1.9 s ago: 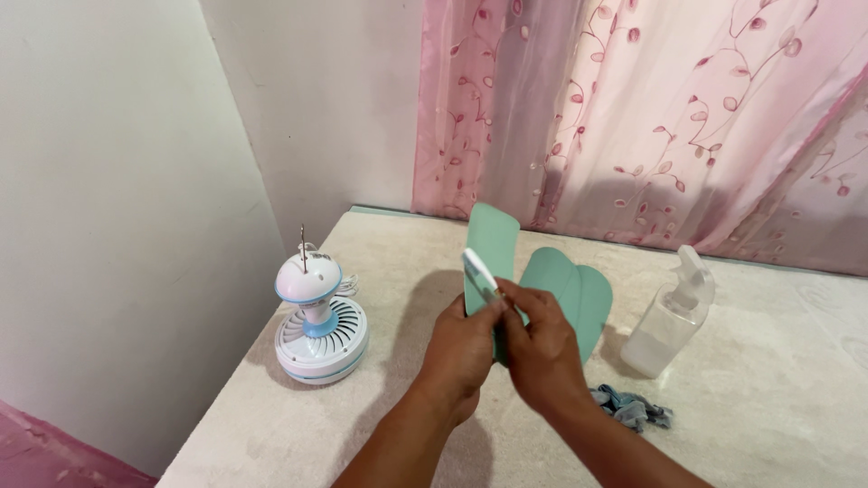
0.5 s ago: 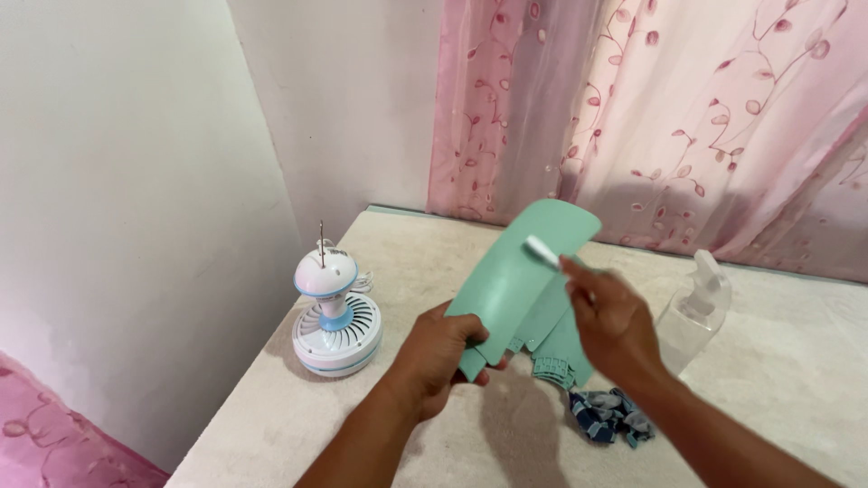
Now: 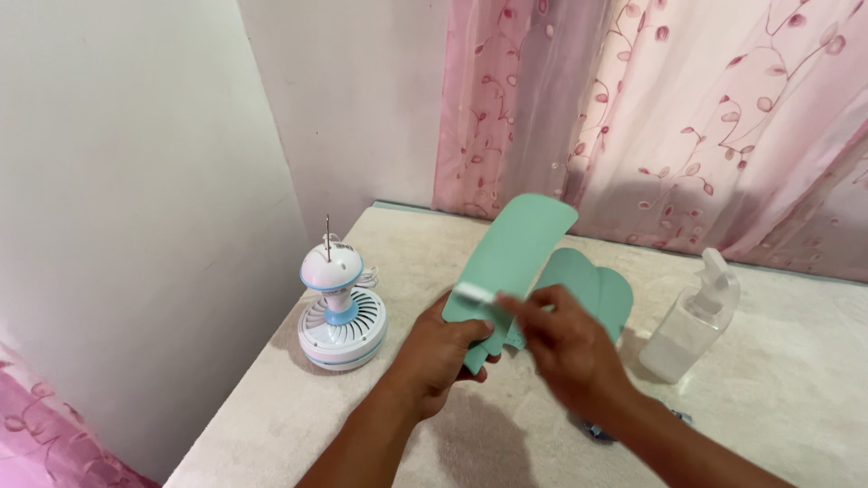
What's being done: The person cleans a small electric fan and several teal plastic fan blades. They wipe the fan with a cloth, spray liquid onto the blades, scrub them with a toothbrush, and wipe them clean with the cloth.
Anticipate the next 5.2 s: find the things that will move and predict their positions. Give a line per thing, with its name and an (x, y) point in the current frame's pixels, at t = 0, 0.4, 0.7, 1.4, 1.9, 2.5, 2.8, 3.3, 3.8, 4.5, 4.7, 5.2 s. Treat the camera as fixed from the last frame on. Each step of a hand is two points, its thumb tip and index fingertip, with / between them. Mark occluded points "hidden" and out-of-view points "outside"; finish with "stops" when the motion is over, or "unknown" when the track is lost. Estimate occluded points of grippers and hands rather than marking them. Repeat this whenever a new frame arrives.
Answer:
teal plastic fan blade: (509, 274) (513, 279) (522, 291) (482, 345) (488, 341) (497, 337) (497, 344) (504, 334) (504, 341) (508, 340) (497, 333) (500, 334)
white and orange toothbrush: (505, 305) (500, 313) (560, 270) (525, 303) (518, 322) (523, 280) (524, 279) (509, 288) (575, 254) (551, 276) (525, 321) (562, 259)
left hand: (489, 325)/(490, 302) (488, 331)/(494, 312) (493, 349)/(493, 319) (474, 311)/(483, 288) (477, 306)/(486, 282) (483, 322)/(501, 277) (483, 328)/(502, 282) (493, 320)/(508, 278) (491, 325)/(506, 278) (491, 297)/(500, 279) (480, 288)/(490, 271) (485, 291)/(495, 271)
right hand: (527, 330)/(502, 299) (521, 339)/(501, 310) (559, 282)/(558, 264) (537, 320)/(521, 293) (540, 348)/(520, 310) (538, 298)/(525, 271) (533, 294)/(524, 273) (523, 309)/(512, 286) (579, 268)/(578, 253) (550, 279)/(551, 271) (527, 324)/(523, 320) (564, 266)/(562, 278)

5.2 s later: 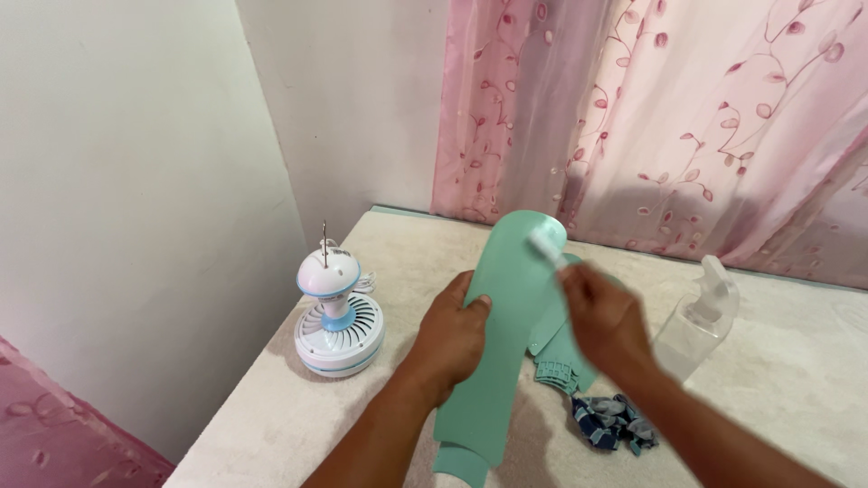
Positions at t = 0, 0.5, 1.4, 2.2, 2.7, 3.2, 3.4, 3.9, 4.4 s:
teal plastic fan blade: (499, 342) (496, 348) (475, 260) (494, 264) (451, 242) (507, 285) (488, 270) (496, 306) (505, 294)
white and orange toothbrush: (563, 266) (580, 264) (529, 295) (532, 359) (536, 374) (552, 296) (533, 325) (552, 277) (533, 265)
left hand: (484, 298)/(495, 277) (481, 305)/(487, 286) (486, 302)/(497, 292) (450, 280)/(504, 306) (421, 268)/(460, 283) (497, 322)/(499, 298) (473, 299)/(487, 295) (459, 326)/(478, 321) (479, 351)/(475, 297)
right hand: (565, 272)/(563, 285) (574, 264)/(577, 264) (513, 295)/(518, 329) (522, 359)/(528, 358) (530, 377)/(537, 368) (558, 309)/(557, 299) (544, 340)/(540, 322) (563, 288)/(550, 268) (547, 283)/(529, 260)

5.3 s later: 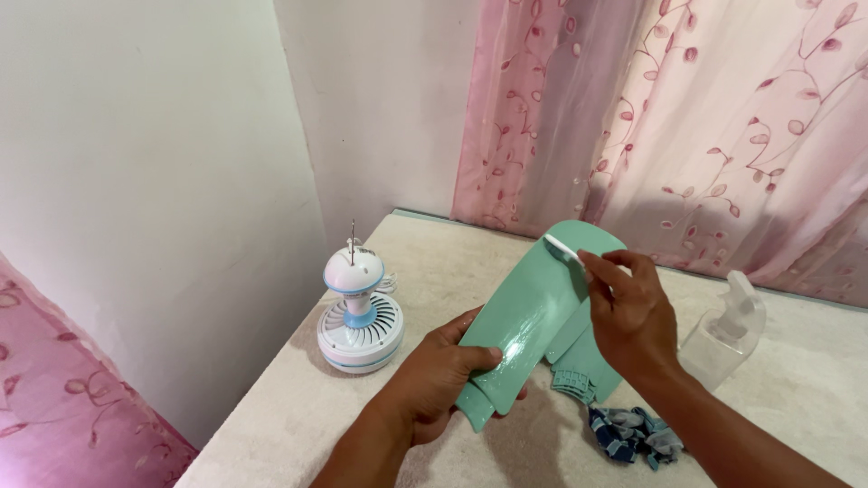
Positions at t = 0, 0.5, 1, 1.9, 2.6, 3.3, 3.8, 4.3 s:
teal plastic fan blade: (532, 312) (509, 282) (518, 288) (527, 255) (497, 261) (454, 230) (467, 240) (478, 232)
white and orange toothbrush: (583, 262) (513, 338) (588, 249) (552, 390) (578, 424) (543, 333) (549, 349) (563, 340)
left hand: (494, 354)/(502, 313) (475, 289)/(484, 284) (482, 308)/(482, 294) (523, 334)/(513, 281) (520, 329)/(523, 321) (476, 298)/(484, 295) (481, 306)/(495, 299) (483, 310)/(499, 303)
right hand: (589, 278)/(579, 257) (526, 358)/(503, 324) (602, 270)/(589, 251) (531, 301)/(508, 338) (531, 288)/(519, 323) (562, 351)/(536, 323) (563, 365)/(535, 331) (572, 348)/(543, 327)

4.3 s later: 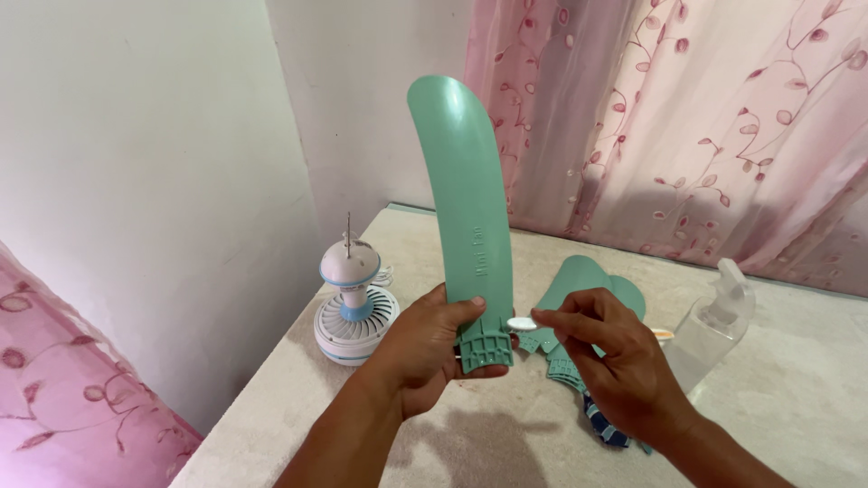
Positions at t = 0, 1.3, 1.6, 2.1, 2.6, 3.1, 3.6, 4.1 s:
teal plastic fan blade: (471, 221) (454, 225) (464, 228) (457, 219) (466, 225) (472, 231) (469, 239) (475, 243)
white and orange toothbrush: (556, 327) (542, 331) (509, 327) (534, 332) (535, 343) (533, 339) (530, 341) (523, 326)
right hand: (565, 334)/(536, 314) (559, 344)/(534, 322) (533, 345)/(505, 320) (549, 348)/(521, 320) (534, 356)/(507, 334) (527, 350)/(503, 332) (530, 356)/(504, 333) (534, 340)/(506, 312)

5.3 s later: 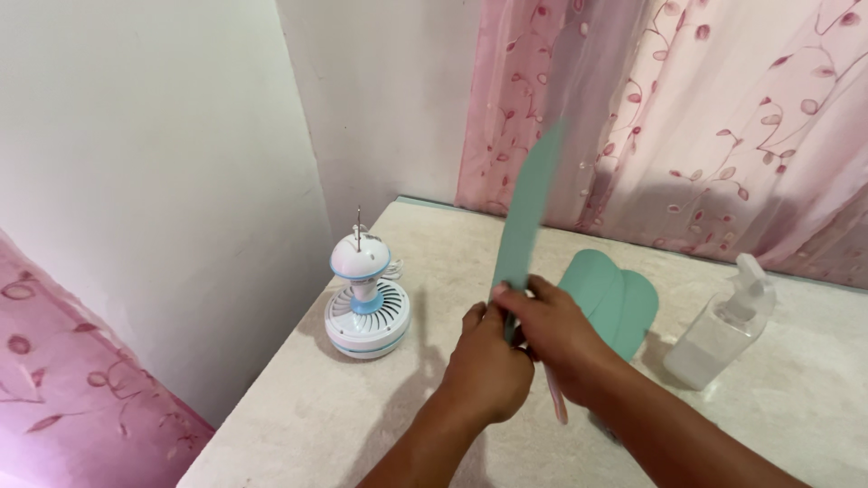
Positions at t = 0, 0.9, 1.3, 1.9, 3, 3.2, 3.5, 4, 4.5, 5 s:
teal plastic fan blade: (522, 230) (500, 271) (514, 268) (521, 268) (516, 284) (517, 293) (519, 298) (514, 289) (516, 281) (505, 290)
white and orange toothbrush: (555, 389) (542, 341) (491, 345) (475, 333) (515, 286) (595, 258) (558, 272) (534, 284) (467, 315) (611, 256)
left hand: (527, 343)/(504, 288) (441, 294)/(450, 294) (428, 279)/(469, 289) (421, 276)/(457, 281) (471, 311)/(458, 302) (471, 323)/(464, 295) (478, 324)/(473, 298) (460, 330)/(469, 307) (459, 324)/(465, 303) (442, 326)/(445, 304)
right hand: (499, 287)/(493, 298) (539, 350)/(532, 334) (492, 351)/(487, 330) (485, 344)/(474, 319) (534, 308)/(516, 278) (604, 280)/(593, 256) (572, 292)/(559, 261) (553, 309)/(540, 279) (499, 345)/(482, 309) (616, 267)/(610, 242)

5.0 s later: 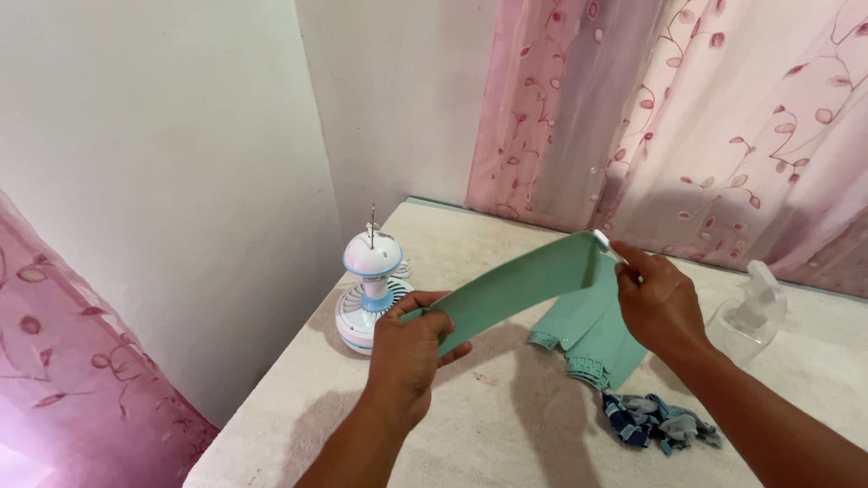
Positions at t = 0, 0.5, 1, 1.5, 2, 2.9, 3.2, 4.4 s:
teal plastic fan blade: (513, 287) (501, 292) (500, 307) (528, 309) (523, 297) (534, 270) (529, 271) (554, 298)
white and orange toothbrush: (618, 256) (526, 323) (552, 348) (574, 433) stops
blue patterned cloth: (655, 422) (655, 422) (655, 422) (655, 422) (679, 372) (602, 232) (569, 267) (609, 253)
left hand: (450, 321)/(453, 301) (457, 323)/(444, 307) (442, 328)/(437, 326) (464, 333)/(484, 344) (511, 342)/(500, 332) (520, 309)/(527, 309) (504, 307)/(517, 308) (519, 328)/(539, 334)
right hand: (622, 268)/(616, 243) (537, 355)/(522, 315) (551, 362)/(547, 332) (615, 405)/(602, 377) (654, 410)/(656, 395) (562, 269)/(567, 247) (544, 310)/(529, 280) (597, 235)/(589, 239)

